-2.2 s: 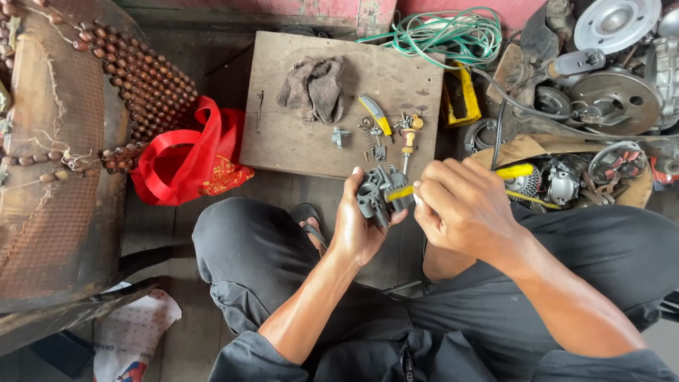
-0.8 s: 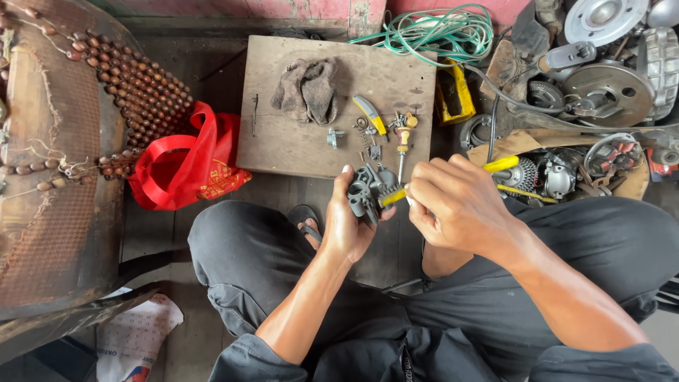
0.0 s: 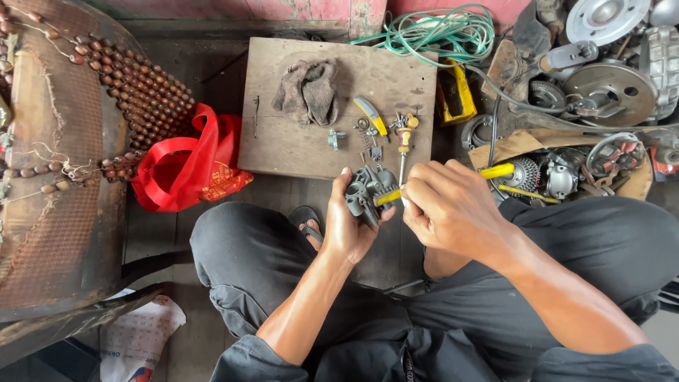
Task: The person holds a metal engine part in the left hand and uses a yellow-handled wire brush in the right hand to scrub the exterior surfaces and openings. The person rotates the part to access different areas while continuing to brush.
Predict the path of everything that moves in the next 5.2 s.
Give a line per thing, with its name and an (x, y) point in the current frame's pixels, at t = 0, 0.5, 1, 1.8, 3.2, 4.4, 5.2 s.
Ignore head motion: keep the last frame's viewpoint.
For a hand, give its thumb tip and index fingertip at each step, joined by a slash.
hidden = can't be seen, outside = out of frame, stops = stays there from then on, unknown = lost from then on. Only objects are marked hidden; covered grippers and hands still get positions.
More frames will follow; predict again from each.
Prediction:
yellow-handled wire brush: (443, 185) (417, 204) (407, 204) (403, 205) (413, 216) (454, 174) (427, 194)
left hand: (351, 165)/(381, 173) (349, 164)/(381, 175) (348, 172)/(372, 185) (348, 170)/(367, 189) (337, 171)/(350, 182) (346, 169)/(366, 158) (359, 165)/(381, 168)
right hand: (410, 190)/(422, 209) (403, 192)/(411, 209) (398, 188)/(406, 212) (389, 192)/(399, 213) (398, 207)/(401, 212) (421, 190)/(421, 193) (391, 219)/(395, 218)

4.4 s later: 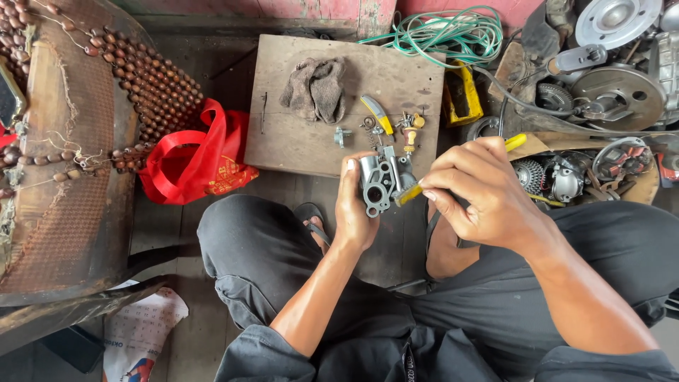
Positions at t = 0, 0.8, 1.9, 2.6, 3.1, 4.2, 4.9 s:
yellow-handled wire brush: (460, 170) (433, 190) (431, 193) (451, 175) (444, 182) (430, 196) (435, 207)
left hand: (352, 165)/(372, 155) (365, 161)/(387, 165) (364, 165)/(379, 173) (362, 162)/(381, 169) (359, 164)/(376, 170) (355, 163)/(371, 166) (346, 163)/(362, 165)
right hand: (427, 185)/(427, 188) (396, 214)/(400, 213) (397, 213)/(411, 223) (414, 195)/(430, 205) (407, 201)/(417, 209) (396, 211)/(407, 221) (402, 210)/(415, 226)

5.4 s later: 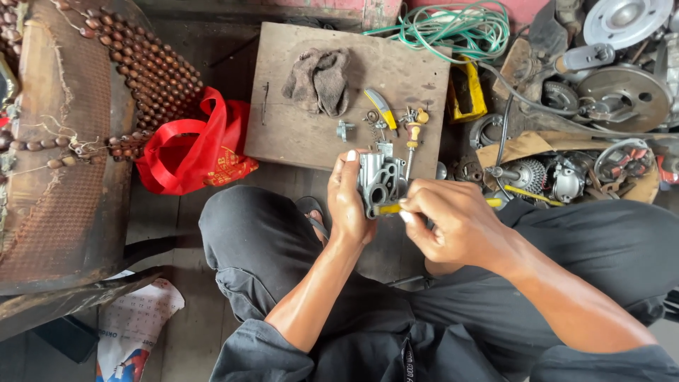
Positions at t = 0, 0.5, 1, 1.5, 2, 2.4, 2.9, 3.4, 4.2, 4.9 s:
yellow-handled wire brush: (438, 207) (430, 208) (437, 207) (436, 207) (430, 209) (430, 206) (459, 182) (441, 214) (441, 214) (432, 215)
left hand: (350, 155)/(366, 157) (359, 159)/(374, 161) (344, 156)/(362, 157) (355, 161)/(370, 162) (354, 156)/(370, 156) (356, 160)/(370, 162) (367, 157)/(387, 158) (363, 160)/(383, 159) (350, 161)/(369, 157) (351, 163)/(369, 160)
right hand: (407, 206)/(419, 223) (396, 208)/(407, 223) (406, 206)/(418, 222) (405, 208)/(417, 224) (398, 210)/(410, 225) (399, 204)/(408, 221) (438, 180)/(434, 180) (405, 217)/(416, 227) (405, 212)/(419, 229) (397, 215)/(411, 231)

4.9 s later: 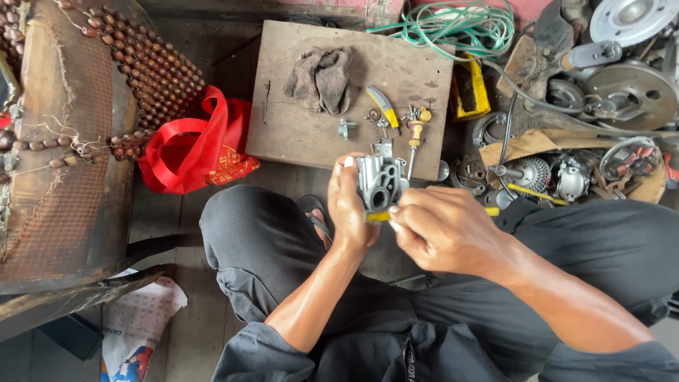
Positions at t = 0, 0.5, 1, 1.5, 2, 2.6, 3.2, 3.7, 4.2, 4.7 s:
yellow-handled wire brush: (432, 214) (437, 213) (433, 215) (427, 219) (440, 210) (438, 212) (435, 214) (458, 188) (451, 200) (455, 177)
right hand: (396, 216)/(410, 231) (405, 213)/(420, 230) (399, 218)/(413, 233) (395, 221)/(410, 239) (402, 214)/(421, 231) (400, 217)/(419, 231) (399, 220)/(418, 235) (435, 186)/(439, 200) (419, 216)/(430, 229) (416, 200)/(421, 204)

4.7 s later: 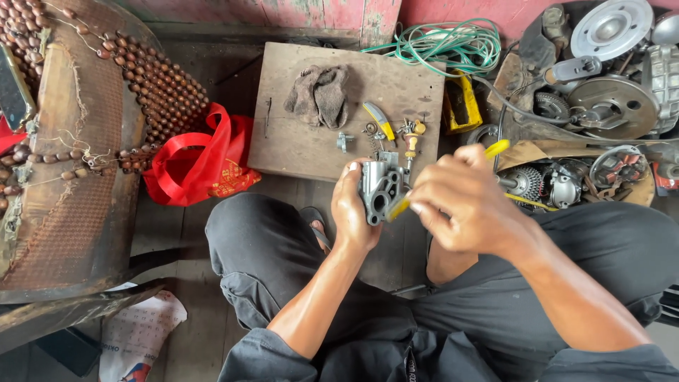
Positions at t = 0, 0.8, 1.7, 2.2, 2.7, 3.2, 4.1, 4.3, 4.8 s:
yellow-handled wire brush: (448, 180) (463, 172) (463, 171) (433, 196) (447, 179) (461, 173) (462, 170) (437, 191) (456, 175)
right hand: (412, 203)/(417, 207) (424, 198)/(427, 200) (424, 195)/(425, 196) (396, 221)/(399, 226) (408, 206)/(411, 207) (420, 199)/(422, 200) (424, 194)/(423, 197) (402, 217)/(402, 222) (414, 199)/(419, 203)

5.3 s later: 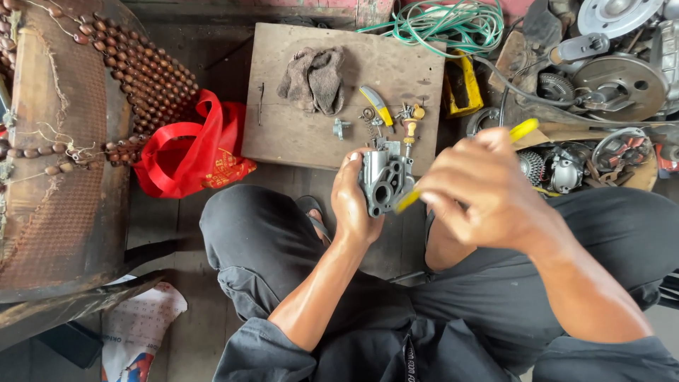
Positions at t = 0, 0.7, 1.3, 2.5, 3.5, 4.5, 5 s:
grey metal carburetor body: (386, 179) (385, 183) (393, 187) (395, 186) (406, 142) (409, 151) (404, 155)
yellow-handled wire brush: (466, 167) (474, 155) (473, 152) (471, 161) (473, 115) (497, 99) (468, 128)
left hand: (360, 158)/(382, 152) (360, 161)/(380, 155) (370, 161)/(390, 157) (372, 160)/(393, 158) (391, 117)/(408, 116) (388, 121)/(410, 119) (387, 128)/(407, 125)
right hand: (421, 192)/(423, 194) (427, 177)/(430, 179) (419, 173)/(421, 175) (422, 182)/(424, 185) (430, 140)/(430, 148) (447, 119)/(440, 124) (423, 151)/(429, 161)

